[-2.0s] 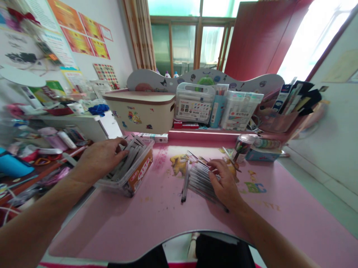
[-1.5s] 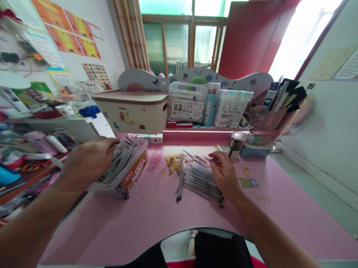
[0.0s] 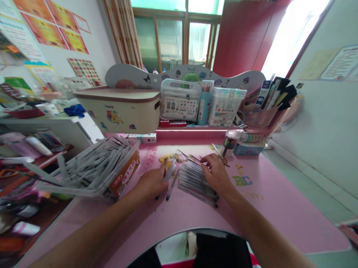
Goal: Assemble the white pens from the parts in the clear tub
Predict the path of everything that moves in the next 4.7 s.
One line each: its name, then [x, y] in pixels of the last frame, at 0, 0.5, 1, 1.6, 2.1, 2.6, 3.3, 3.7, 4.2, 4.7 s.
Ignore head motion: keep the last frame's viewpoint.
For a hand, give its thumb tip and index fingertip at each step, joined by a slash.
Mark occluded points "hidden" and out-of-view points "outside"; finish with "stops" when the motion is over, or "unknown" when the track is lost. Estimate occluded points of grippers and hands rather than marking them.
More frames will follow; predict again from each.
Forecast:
translucent white pen: hidden hidden hidden hidden hidden hidden hidden hidden [186, 160] [177, 161]
translucent white pen: [166, 179] [173, 172] hidden hidden hidden hidden hidden hidden hidden hidden
left hand: [164, 183]/[165, 178] [170, 174]/[172, 175] [183, 177]/[184, 180] [179, 180]/[183, 181] [182, 181]/[185, 181] [187, 177]/[187, 178] [184, 186]/[186, 183] [183, 186]/[183, 182] [178, 163]/[181, 162] [178, 160]/[176, 159]
right hand: [203, 164]/[200, 164] [194, 172]/[191, 156] [191, 176]/[189, 178] [191, 179]/[190, 180] [190, 179]/[189, 181] [195, 175]/[196, 182] [193, 180]/[193, 183] [191, 178]/[190, 182] [200, 165]/[199, 156] [198, 164]/[197, 177]

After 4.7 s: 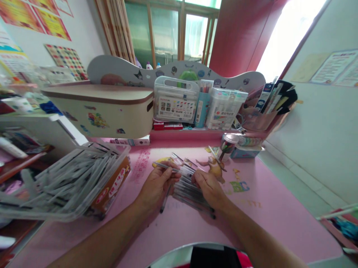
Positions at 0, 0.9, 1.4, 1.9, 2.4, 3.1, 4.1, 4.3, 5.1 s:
translucent white pen: [172, 169] [171, 171] [170, 171] [170, 171] [169, 170] [169, 171] [180, 192] [176, 184] [88, 147]
thin black pen refill: hidden hidden hidden hidden [192, 173] [181, 171] [179, 193] [174, 184] [88, 145]
left hand: [174, 168]/[172, 166] [177, 171]/[174, 168] [176, 171]/[175, 168] [177, 171]/[175, 169] [175, 171]/[174, 168] [175, 171]/[175, 169] [184, 187]/[186, 177] [183, 180]/[184, 176] [92, 150]/[95, 144]
right hand: [195, 173]/[194, 186] [194, 176]/[193, 177] [195, 173]/[194, 176] [196, 172]/[195, 180] [199, 177]/[198, 171] unknown

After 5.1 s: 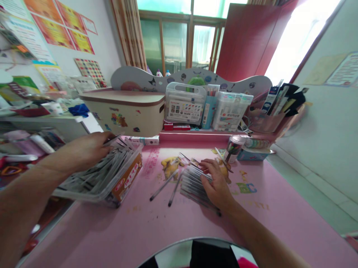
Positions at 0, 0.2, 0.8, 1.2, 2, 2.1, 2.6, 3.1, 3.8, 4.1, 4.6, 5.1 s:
translucent white pen: [163, 185] [163, 185] [163, 185] [166, 182] hidden hidden hidden [185, 165] [183, 165] stops
left hand: [112, 145]/[114, 141] [113, 147]/[116, 141] [112, 142]/[112, 138] [164, 184]/[167, 181] [188, 183]/[189, 186] [185, 183]/[188, 186] [182, 184]/[186, 185] [184, 173]/[187, 173] [186, 164]/[185, 162] stops
right hand: [203, 176]/[198, 166] [204, 176]/[198, 166] [204, 175]/[198, 166] [205, 175]/[199, 165] [193, 185]/[187, 181] [193, 187]/[189, 183] [192, 184]/[191, 186] [196, 180]/[196, 161] [204, 168]/[203, 178] [204, 170]/[202, 173] [204, 169]/[203, 176] [203, 171]/[202, 169]

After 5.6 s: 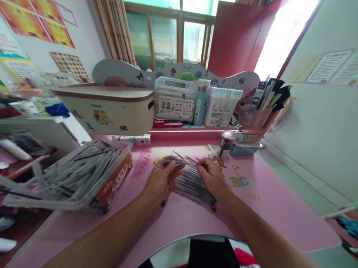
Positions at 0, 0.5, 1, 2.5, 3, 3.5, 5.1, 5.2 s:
translucent white pen: [174, 162] [168, 160] [170, 165] [146, 152] [113, 151] [86, 151] hidden hidden
thin black pen refill: hidden [188, 165] [184, 161] [142, 154] hidden hidden hidden hidden
left hand: [177, 162]/[175, 159] [174, 158]/[173, 158] [179, 162]/[178, 159] [150, 152]/[155, 146] unknown
right hand: [195, 166]/[197, 168] [194, 166]/[196, 172] [197, 165]/[194, 170] [202, 164]/[197, 165] [199, 167]/[195, 167] [198, 169]/[194, 168] [193, 181]/[193, 182] [194, 181]/[193, 182]

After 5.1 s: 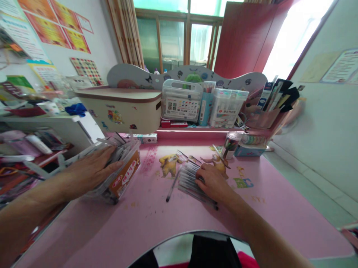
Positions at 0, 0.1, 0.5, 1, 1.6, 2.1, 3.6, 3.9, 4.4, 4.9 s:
clear plastic tub of pen parts: [102, 172] [102, 172] [103, 172] [103, 171] [104, 175] [99, 183] [96, 179] stops
left hand: [105, 173]/[118, 164] [106, 171]/[118, 165] [110, 166]/[121, 161] [112, 162]/[117, 159] [105, 169]/[114, 166] [116, 165]/[115, 158] [191, 170]/[191, 177] [185, 176]/[187, 176] [181, 183]/[185, 184] [182, 179]/[187, 180]
right hand: [197, 180]/[197, 181] [198, 180]/[197, 181] [200, 179]/[198, 181] [199, 178]/[198, 179] [199, 178]/[197, 178] [199, 177]/[198, 178] [197, 174]/[191, 159] [194, 176]/[187, 174] [190, 184]/[188, 184] [195, 177]/[193, 180]

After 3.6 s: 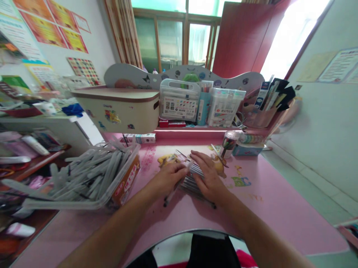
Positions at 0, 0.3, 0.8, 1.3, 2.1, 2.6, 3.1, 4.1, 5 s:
translucent white pen: hidden hidden hidden [188, 170] [177, 159] [175, 160] [175, 161] [174, 160] [174, 164]
left hand: [189, 169]/[189, 176] [184, 175]/[185, 175] [179, 182]/[183, 183] [180, 179]/[185, 179] [178, 156]/[178, 157] [179, 159]/[177, 158] [181, 160]/[178, 159] [176, 157]/[174, 157] [179, 159]/[178, 159]
right hand: [195, 173]/[189, 158] [192, 175]/[185, 173] [189, 183]/[186, 183] [193, 176]/[191, 179] [194, 166]/[195, 178] [196, 165]/[196, 170] [198, 163]/[197, 173] [197, 169]/[199, 166] unknown

